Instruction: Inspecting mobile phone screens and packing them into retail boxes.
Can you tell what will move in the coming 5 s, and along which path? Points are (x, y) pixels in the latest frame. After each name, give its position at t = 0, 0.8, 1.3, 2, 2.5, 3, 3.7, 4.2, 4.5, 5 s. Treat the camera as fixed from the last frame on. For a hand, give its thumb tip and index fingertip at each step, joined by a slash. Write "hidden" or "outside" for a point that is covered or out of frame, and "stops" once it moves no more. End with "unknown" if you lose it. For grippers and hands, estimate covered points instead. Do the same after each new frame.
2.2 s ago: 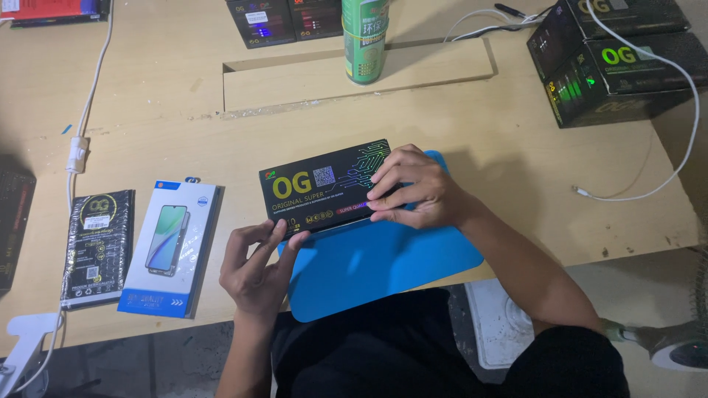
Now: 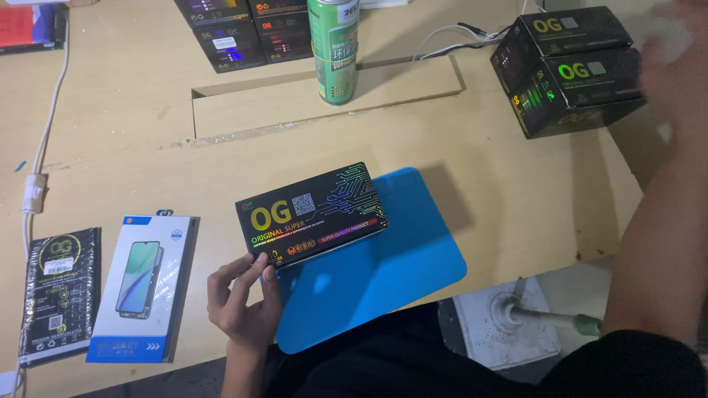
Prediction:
black OG carton: (312, 216) (309, 222) (363, 229) (422, 203) (548, 196) (560, 194) (616, 150) (602, 140) stops
green spray can: (335, 46) (335, 46) (335, 46) (335, 46) (335, 46) (335, 46) (335, 46) (335, 46) (335, 46) (326, 35)
left hand: (270, 270)/(259, 260) (295, 270)/(243, 234) (349, 281)/(296, 243) (360, 276)/(314, 231) (353, 272)/(318, 226) (351, 271)/(320, 227) stops

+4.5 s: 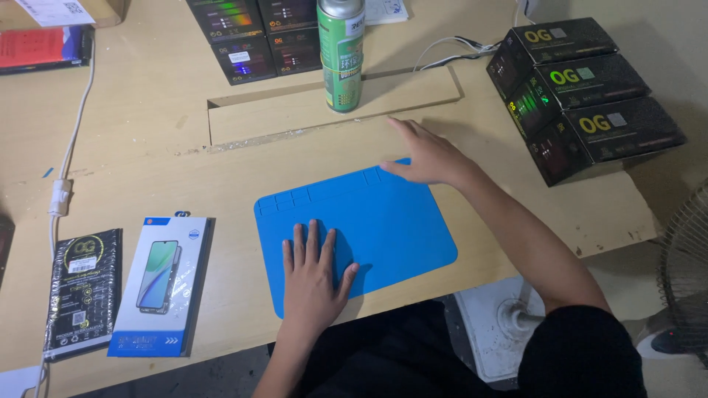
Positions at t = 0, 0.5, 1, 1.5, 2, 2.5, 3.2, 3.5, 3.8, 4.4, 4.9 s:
green spray can: (342, 52) (336, 46) (396, 36) (368, 5) (368, 14) stops
black OG carton: hidden hidden hidden hidden outside outside outside (356, 159) (344, 201) (337, 210) (341, 205)
left hand: (358, 266)/(333, 230) (357, 266)/(332, 230) (356, 267)/(332, 231) (359, 266)/(333, 230) (358, 265)/(332, 230) (357, 265)/(332, 230) (354, 262)/(334, 230) (327, 250)/(279, 209) (326, 241)/(262, 207) (326, 256)/(266, 223) (366, 264)/(347, 167)
right hand: (382, 164)/(390, 115) (329, 93)/(352, 57) (380, 72)/(408, 48) (362, 39)/(398, 14) unknown

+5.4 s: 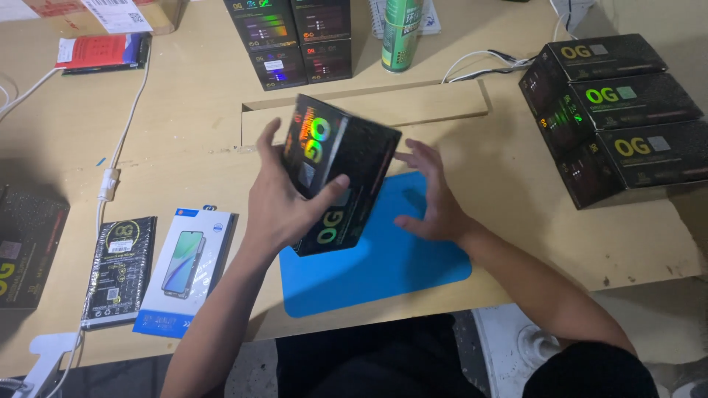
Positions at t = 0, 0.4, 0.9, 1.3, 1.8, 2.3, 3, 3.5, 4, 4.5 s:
black OG carton: (336, 175) (335, 178) (345, 176) (360, 170) (365, 169) (359, 180) stops
left hand: (349, 186)/(276, 122) (309, 171)/(300, 166) (278, 204)/(309, 184) (321, 191)/(305, 147) (343, 205)/(315, 172) (344, 212)/(310, 192) (323, 200)/(280, 165) (321, 194)/(301, 161) (317, 197)/(302, 170) (288, 187)/(304, 169)
right hand: (391, 222)/(415, 145) (353, 245)/(386, 178) (380, 240)/(397, 188) (431, 180)/(400, 168) (428, 164)/(415, 191) (420, 170)/(418, 215) (417, 172)/(444, 201) (425, 188)/(432, 180) (411, 155)/(396, 174) (416, 151)/(400, 174)

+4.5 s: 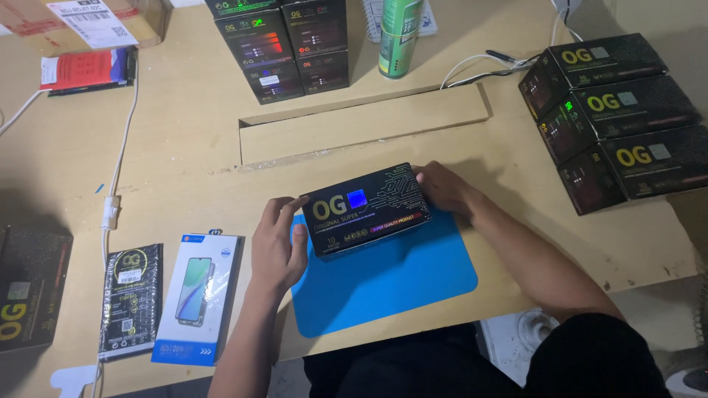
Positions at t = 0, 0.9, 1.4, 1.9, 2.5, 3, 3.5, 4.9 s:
left hand: (296, 223)/(309, 198) (394, 256)/(382, 230) (372, 247)/(376, 238) (394, 273)/(367, 243) (389, 261)/(364, 250) (391, 262)/(366, 250) (379, 258)/(364, 247) (315, 221)/(303, 234)
right hand: (419, 171)/(402, 188) (395, 197)/(385, 170) (388, 227)/(354, 188) (381, 220)/(353, 189) (386, 227)/(366, 202) (380, 234)/(384, 202) (361, 154)/(360, 121) (361, 196)/(364, 167)

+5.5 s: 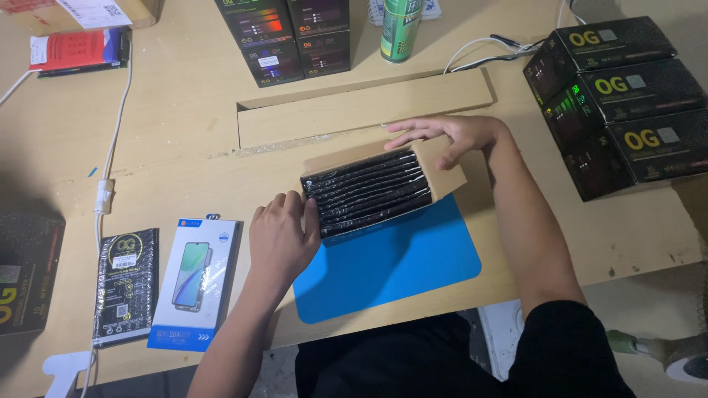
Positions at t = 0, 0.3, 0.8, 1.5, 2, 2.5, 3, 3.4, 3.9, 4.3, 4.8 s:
black OG carton: (368, 199) (367, 198) (368, 198) (371, 193) (364, 194) (365, 199) (368, 199) (366, 166) (403, 134) (383, 150) (378, 157)
stack of black screen packets: (366, 191) (366, 190) (367, 191) (368, 189) (364, 194) (356, 199) (355, 198) (380, 160) hidden hidden hidden
left hand: (309, 203)/(303, 219) (310, 202)/(303, 218) (311, 204)/(305, 216) (317, 202)/(303, 215) (295, 217)/(284, 251) (250, 213)/(242, 239) (262, 165)/(267, 186) (195, 185)/(248, 181) (381, 225)/(343, 163) (396, 232)/(315, 168) (376, 214)/(305, 170)
right hand: (437, 171)/(386, 130) (429, 178)/(385, 133) (423, 188)/(390, 158) (430, 180)/(394, 149) (398, 205)/(387, 155) (367, 258)/(341, 165) (363, 239)/(344, 164) (376, 209)/(383, 126) (450, 122)/(410, 128) (437, 160)/(392, 144) (436, 166)/(378, 153)

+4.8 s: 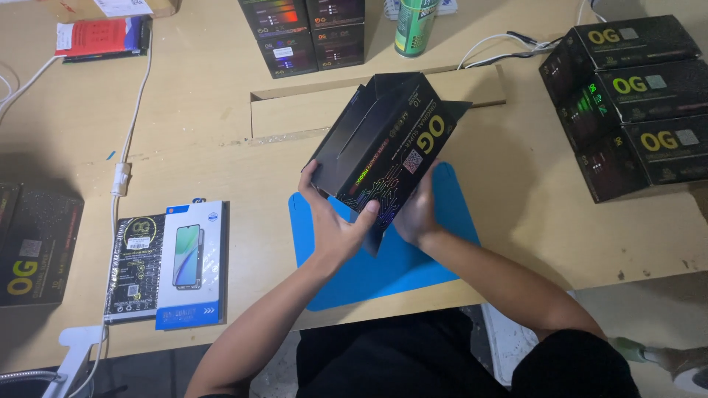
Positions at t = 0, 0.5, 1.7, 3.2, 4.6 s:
black OG carton: (385, 149) (383, 149) (378, 146) (266, 108) (249, 133)
stack of black screen packets: hidden hidden (412, 188) (395, 148) (383, 184)
left hand: (380, 205)/(312, 159) (382, 205)/(314, 159) (372, 201)/(307, 157) (242, 175)/(246, 152) (353, 193)/(371, 185)
right hand: (442, 161)/(385, 147) (449, 161)/(395, 144) (447, 157)/(397, 142) (430, 147)/(407, 143) (396, 160)/(371, 175)

